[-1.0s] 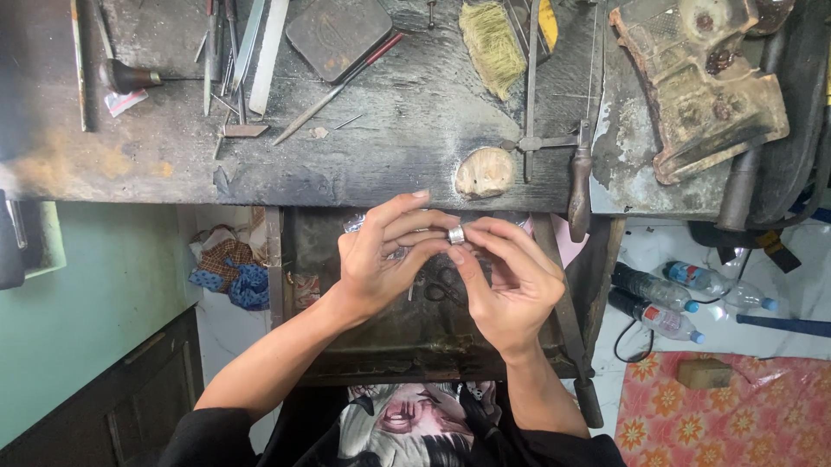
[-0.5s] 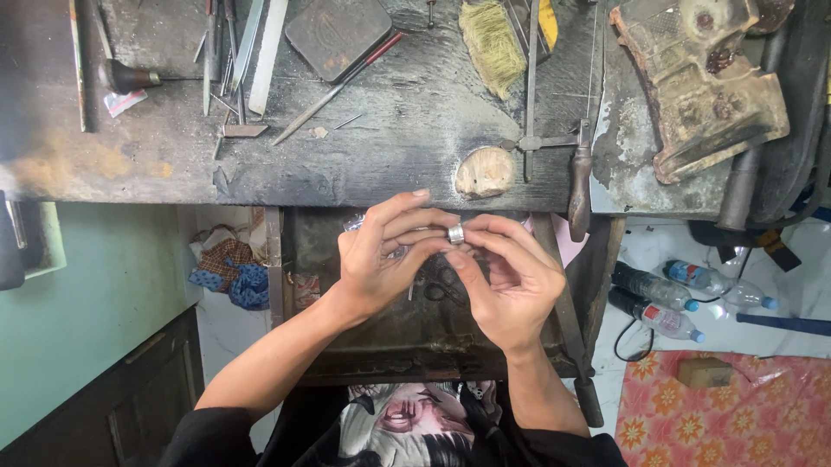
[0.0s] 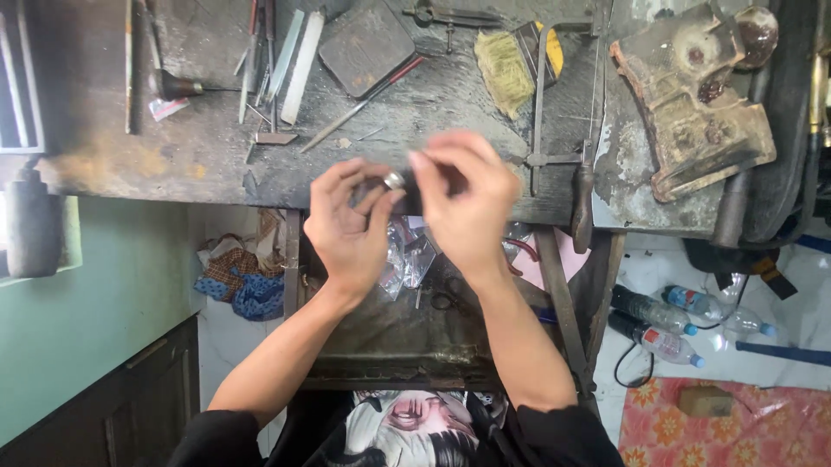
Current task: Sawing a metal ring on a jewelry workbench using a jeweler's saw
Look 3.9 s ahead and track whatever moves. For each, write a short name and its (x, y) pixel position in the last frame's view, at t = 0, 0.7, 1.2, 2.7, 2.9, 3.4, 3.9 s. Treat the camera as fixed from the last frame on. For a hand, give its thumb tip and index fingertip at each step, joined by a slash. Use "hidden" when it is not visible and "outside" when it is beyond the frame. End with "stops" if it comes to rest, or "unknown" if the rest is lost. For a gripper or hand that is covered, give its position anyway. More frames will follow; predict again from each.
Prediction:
silver metal ring: (393, 180) (409, 183) (458, 217) (464, 230) stops
left hand: (395, 187)/(357, 162) (409, 191)/(376, 159) (452, 224)/(433, 193) (469, 235)/(462, 223) stops
right hand: (417, 151)/(418, 158) (431, 202)/(434, 183) (456, 232)/(453, 223) (467, 227)/(471, 219) (465, 228)/(469, 221) (458, 228)/(462, 221) (454, 227)/(456, 221)

